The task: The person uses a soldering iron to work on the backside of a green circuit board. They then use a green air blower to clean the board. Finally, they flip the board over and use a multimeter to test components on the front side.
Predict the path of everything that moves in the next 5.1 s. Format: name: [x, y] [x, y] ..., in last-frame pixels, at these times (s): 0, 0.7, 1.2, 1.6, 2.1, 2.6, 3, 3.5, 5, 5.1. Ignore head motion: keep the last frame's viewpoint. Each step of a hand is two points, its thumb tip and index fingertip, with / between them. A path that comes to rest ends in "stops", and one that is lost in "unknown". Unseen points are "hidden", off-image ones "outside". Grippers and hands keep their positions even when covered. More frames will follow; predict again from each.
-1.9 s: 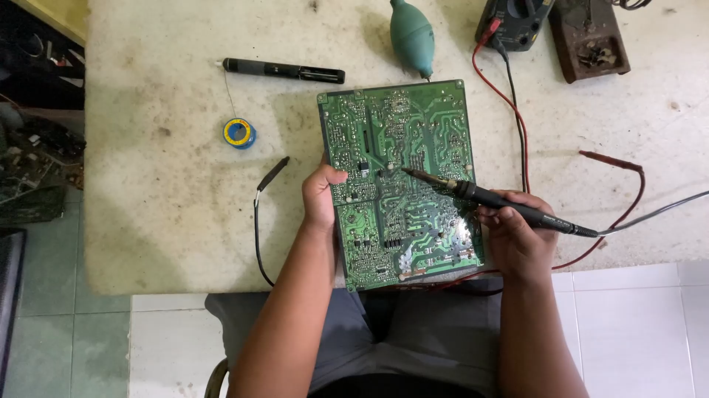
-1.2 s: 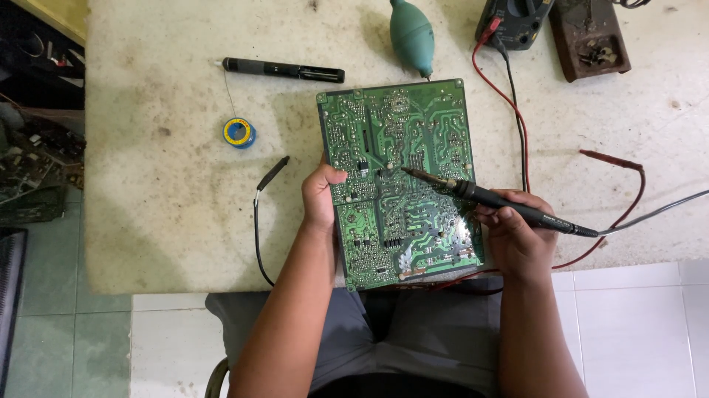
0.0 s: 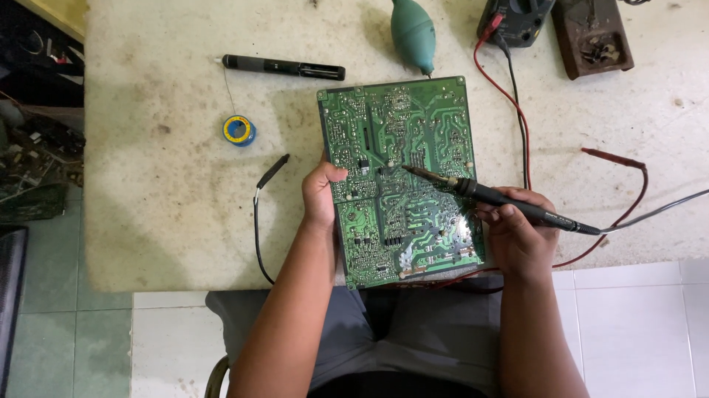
black soldering iron: [500, 199] [493, 221] [491, 221] [491, 220] [489, 219] [489, 219] [488, 218] [490, 219] [516, 229] [516, 230]
right hand: [505, 208]/[512, 195] [505, 228]/[504, 217] [496, 229]/[497, 219] [496, 226]/[497, 217] [494, 226]/[496, 216] [495, 226]/[497, 216] [492, 226]/[496, 216] [496, 226]/[499, 217] [525, 234]/[524, 225] [524, 235]/[525, 226]

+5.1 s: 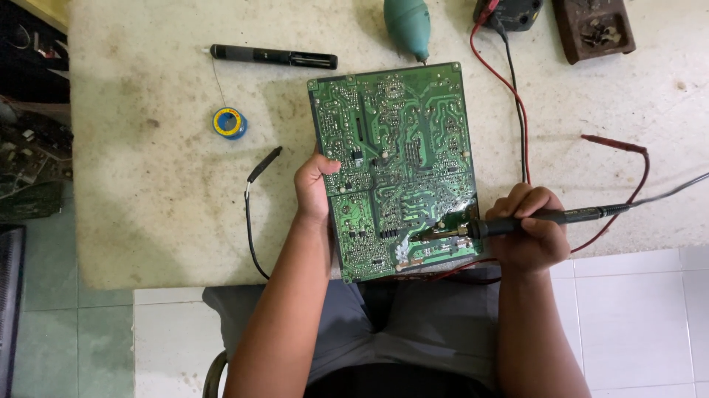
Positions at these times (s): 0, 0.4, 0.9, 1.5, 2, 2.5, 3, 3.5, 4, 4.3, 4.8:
right hand: [525, 228]/[525, 219] [524, 228]/[525, 219] [523, 227]/[525, 217] [524, 228]/[526, 218] [525, 227]/[526, 218] [515, 230]/[515, 222] [508, 228]/[509, 222] stops

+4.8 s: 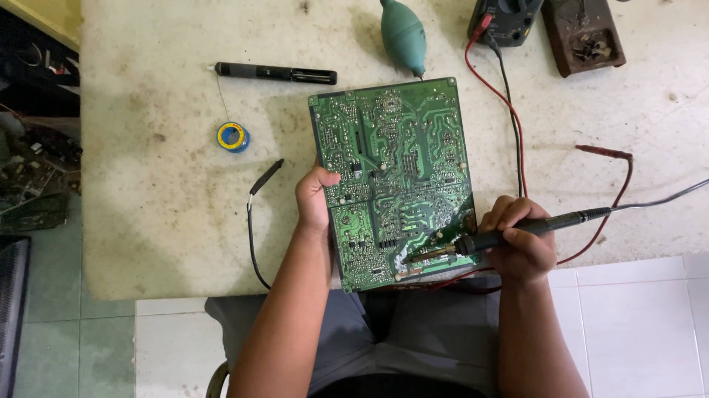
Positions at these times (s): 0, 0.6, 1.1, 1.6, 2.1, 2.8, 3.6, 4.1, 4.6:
black soldering iron: [504, 234] [533, 241] [561, 234] [552, 231] [553, 229] [553, 230] [552, 229] [553, 229] [568, 236]
left hand: [324, 181]/[327, 156] [333, 174]/[332, 180] [330, 174]/[326, 186] stops
right hand: [504, 237]/[507, 231] [550, 243]/[540, 232] [581, 238]/[575, 231] [566, 234]/[561, 226] [565, 230]/[562, 225] [564, 231]/[562, 226] [565, 230]/[560, 225] [566, 230]/[561, 227] [582, 235]/[582, 233]

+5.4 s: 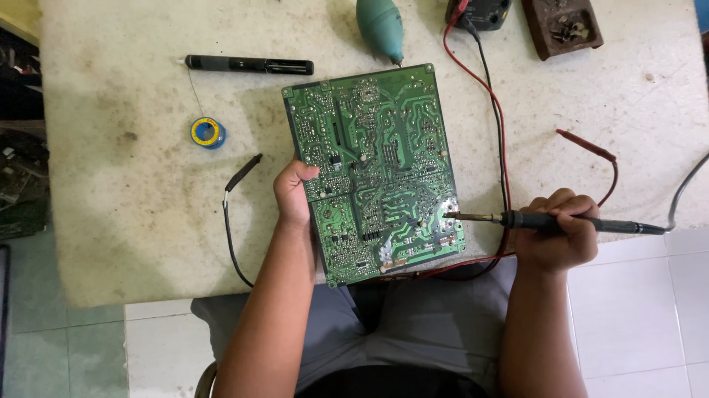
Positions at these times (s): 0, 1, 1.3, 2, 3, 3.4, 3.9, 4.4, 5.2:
green circuit board: [374, 175] [375, 175] [378, 175] [376, 177] [374, 177] [374, 177] [374, 177] [374, 177] [385, 187]
black soldering iron: [549, 222] [551, 222] [519, 199] [512, 190] [512, 189] [511, 189] [513, 190] [512, 188] [525, 198]
left hand: [309, 169]/[308, 180] [310, 170]/[310, 180] [314, 170]/[310, 180] [300, 178]/[303, 155] [300, 179]/[303, 156] [300, 179]/[303, 156] [299, 179]/[302, 156] [300, 177]/[304, 155] [332, 180]/[299, 164]
right hand: [563, 220]/[562, 220] [565, 222]/[563, 222] [533, 211]/[538, 195] [522, 201]/[528, 189] [521, 199]/[527, 187] [521, 199]/[527, 187] [522, 199]/[528, 187] [521, 198]/[527, 186] [540, 210]/[539, 196]

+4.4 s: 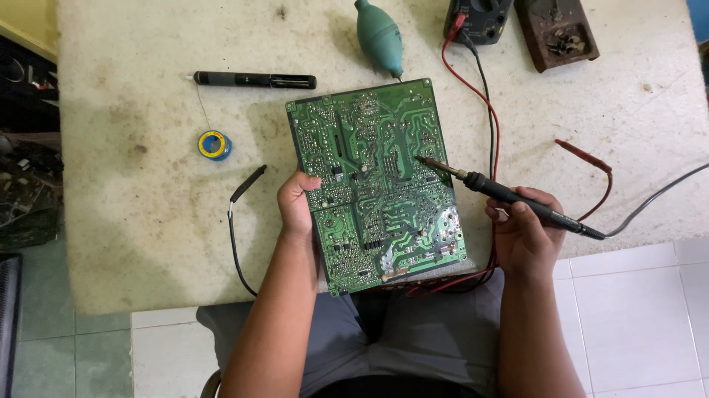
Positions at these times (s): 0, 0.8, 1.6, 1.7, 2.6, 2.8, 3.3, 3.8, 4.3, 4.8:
green circuit board: [376, 186] [382, 196] [384, 202] stops
black soldering iron: [507, 196] [523, 209] [501, 157] [499, 156] [498, 157] [499, 156] [497, 154] [495, 156] [507, 164] outside
left hand: [302, 186]/[306, 165] [328, 188]/[298, 174] [397, 316]/[393, 314] [405, 339]/[401, 330] [255, 139]/[252, 156] [221, 134]/[200, 120] [235, 132]/[229, 130] [233, 132]/[227, 132] [232, 132]/[228, 132] [233, 133]/[234, 134]
right hand: [516, 205]/[522, 193] [535, 217]/[534, 203] [490, 155]/[498, 148] [488, 155]/[501, 151] [487, 156]/[496, 149] [489, 156]/[497, 149] [491, 154]/[499, 146] [491, 154]/[499, 147] [513, 164]/[516, 158] outside

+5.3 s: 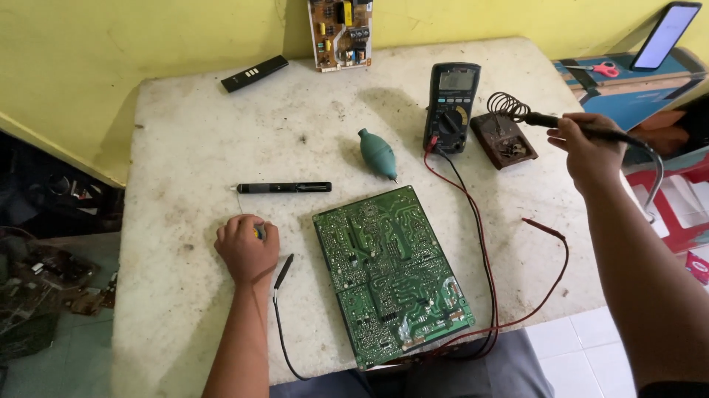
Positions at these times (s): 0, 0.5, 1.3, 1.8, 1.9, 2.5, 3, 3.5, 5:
black soldering iron: [567, 125] [550, 113] [527, 127] stops
green rubber air blower: [378, 154] [378, 154] [378, 154] [378, 154] [378, 154] [383, 140] [384, 184] [380, 189] [353, 239]
right hand: [561, 118]/[564, 120] [533, 108]/[536, 110] [517, 154]/[530, 135] [500, 209]/[495, 180] [459, 195]/[445, 165] [357, 165]/[375, 140] [361, 205]/[378, 173] [361, 201]/[378, 193] [335, 257]/[351, 242]

